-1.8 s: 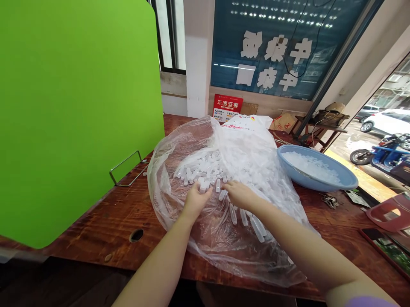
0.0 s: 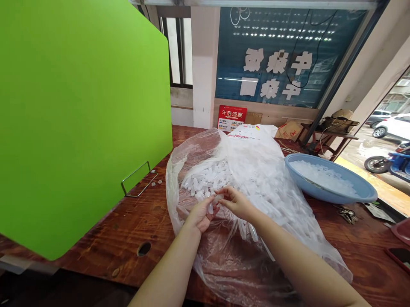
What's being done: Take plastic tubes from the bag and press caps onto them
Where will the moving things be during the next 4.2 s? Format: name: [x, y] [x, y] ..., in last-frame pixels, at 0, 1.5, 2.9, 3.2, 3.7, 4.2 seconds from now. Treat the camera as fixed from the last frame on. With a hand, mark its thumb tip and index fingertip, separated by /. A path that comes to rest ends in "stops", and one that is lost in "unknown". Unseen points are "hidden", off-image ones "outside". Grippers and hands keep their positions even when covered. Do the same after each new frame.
bunch of capped plastic tubes: [210, 208] [203, 195] hidden hidden hidden hidden
small white cap: hidden hidden [286, 288] [285, 286] [282, 285] [283, 270]
clear plastic tube: hidden hidden hidden hidden [253, 231] [263, 265]
left hand: [215, 196]/[214, 195] [215, 193]/[211, 195] outside [244, 234]/[246, 234] [251, 230]/[251, 230] [258, 266]/[260, 263]
right hand: [218, 201]/[215, 194] [215, 196]/[217, 196] [288, 291]/[278, 277] [287, 291]/[277, 277] [284, 291]/[275, 278] [286, 279]/[277, 266]

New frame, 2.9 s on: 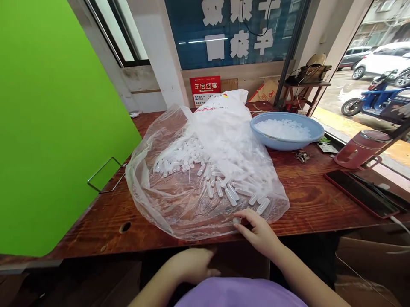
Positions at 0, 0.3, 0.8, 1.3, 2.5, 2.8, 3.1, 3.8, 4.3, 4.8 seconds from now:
small white cap: [236, 222] [236, 220] [234, 221] [230, 210] hidden hidden hidden hidden hidden hidden
clear plastic tube: hidden hidden [218, 191] [224, 212] [213, 209] [203, 215] [194, 203] [181, 206] [196, 209] [196, 208]
clear plastic tube: hidden hidden hidden hidden hidden hidden hidden [187, 211] [196, 218] [197, 219]
left hand: [219, 277]/[223, 265] [206, 194]/[211, 194] [215, 190]/[218, 190] [219, 214]/[222, 211] [201, 220]/[211, 210] [200, 218]/[207, 211] [192, 210]/[194, 203] [191, 211]/[184, 203] [196, 218]/[194, 211] [196, 220]/[194, 211]
right hand: [237, 223]/[232, 217] [236, 223]/[231, 216] [234, 224]/[229, 217] [231, 216]/[226, 209] [215, 202]/[216, 212] [204, 206]/[210, 213] [193, 171]/[197, 171] [190, 175]/[190, 173] [193, 219]/[194, 220] [197, 222]/[196, 220]

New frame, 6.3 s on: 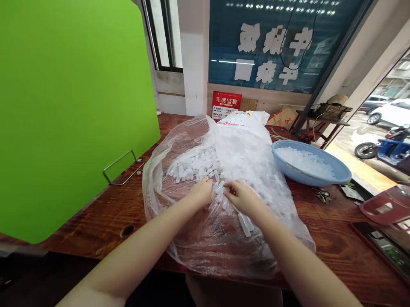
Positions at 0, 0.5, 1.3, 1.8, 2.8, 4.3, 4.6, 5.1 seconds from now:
clear plastic tube: hidden [231, 219] [227, 238] [225, 244] hidden [202, 240] [205, 248] [204, 207]
clear plastic tube: hidden hidden hidden hidden hidden [222, 239] [222, 244] [207, 204]
left hand: [213, 191]/[215, 188] [223, 221]/[227, 222] [218, 243]/[221, 246] [219, 246]/[220, 252] [221, 190]/[219, 185] [220, 243]/[220, 242] [218, 250]/[219, 247] [202, 214]/[206, 213]
right hand: [226, 193]/[224, 188] [241, 221]/[237, 212] [232, 242]/[227, 234] [229, 236]/[227, 252] [217, 179]/[216, 175] [222, 242]/[225, 243] [221, 224]/[226, 246] [209, 181]/[212, 186]

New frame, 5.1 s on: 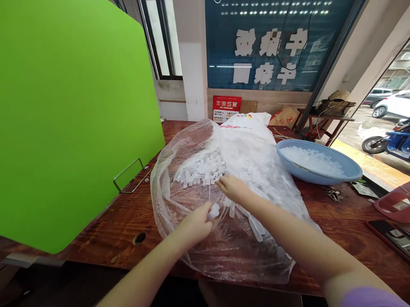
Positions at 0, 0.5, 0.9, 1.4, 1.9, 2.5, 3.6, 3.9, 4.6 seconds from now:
clear plastic tube: [213, 211] [227, 203] [217, 230] [210, 239] [216, 243] [220, 250] outside outside hidden
clear plastic tube: [216, 208] [220, 215] [223, 221] [222, 237] [225, 241] [231, 248] [243, 306] outside hidden
clear plastic tube: hidden hidden hidden [232, 244] [235, 260] [239, 272] [240, 281] outside hidden
left hand: [212, 218]/[216, 217] [223, 202]/[225, 204] [224, 230]/[227, 228] [233, 249]/[229, 252] [231, 259]/[237, 266] [240, 268]/[241, 278] [231, 292]/[239, 282] outside [223, 273]/[224, 261]
right hand: [216, 185]/[220, 190] [222, 180]/[223, 176] [228, 209]/[223, 202] [239, 244]/[235, 241] [248, 257]/[242, 244] [251, 278]/[246, 259] [235, 260]/[239, 294] [237, 224]/[237, 225] [228, 240]/[225, 230]

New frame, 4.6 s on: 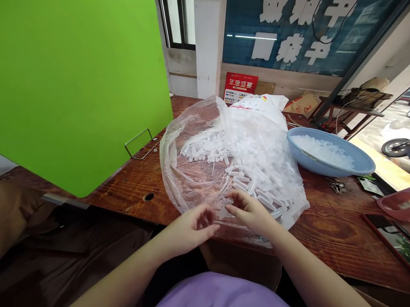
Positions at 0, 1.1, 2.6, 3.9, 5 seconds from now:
clear plastic tube: hidden [200, 200] [226, 224] hidden [220, 195]
left hand: [218, 230]/[219, 223] [206, 201]/[206, 204] [228, 232]/[228, 237] [239, 200]/[241, 199] [237, 197]/[230, 198]
right hand: [226, 207]/[223, 199] [213, 168]/[215, 165] [227, 222]/[231, 229] [235, 183]/[235, 180] [242, 216]/[235, 201]

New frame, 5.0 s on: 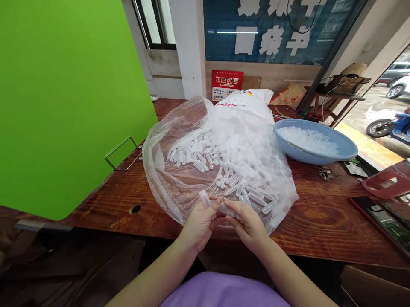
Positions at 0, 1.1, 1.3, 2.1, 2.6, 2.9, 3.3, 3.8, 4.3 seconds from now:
clear plastic tube: [205, 200] [206, 215] [202, 217] [186, 224] [203, 204] [214, 184] [215, 200] [217, 225] [211, 235]
clear plastic tube: [226, 210] [224, 216] [222, 220] [209, 224] [207, 199] [217, 181] [218, 195] [219, 216] [215, 225]
clear plastic tube: hidden hidden hidden hidden hidden hidden hidden [228, 209] [223, 216]
left hand: [222, 200]/[217, 200] [220, 216]/[221, 212] [220, 218]/[220, 214] [207, 223]/[211, 219] [208, 208]/[211, 203] [217, 188]/[216, 190] [228, 192]/[233, 195] [207, 222]/[224, 205] [206, 224]/[222, 211]
right hand: [229, 218]/[221, 203] [234, 214]/[230, 220] [232, 214]/[228, 225] [211, 219]/[221, 231] [221, 185]/[223, 191] [224, 186]/[226, 185] [246, 197]/[249, 198] [235, 212]/[231, 211] [226, 211]/[227, 217]

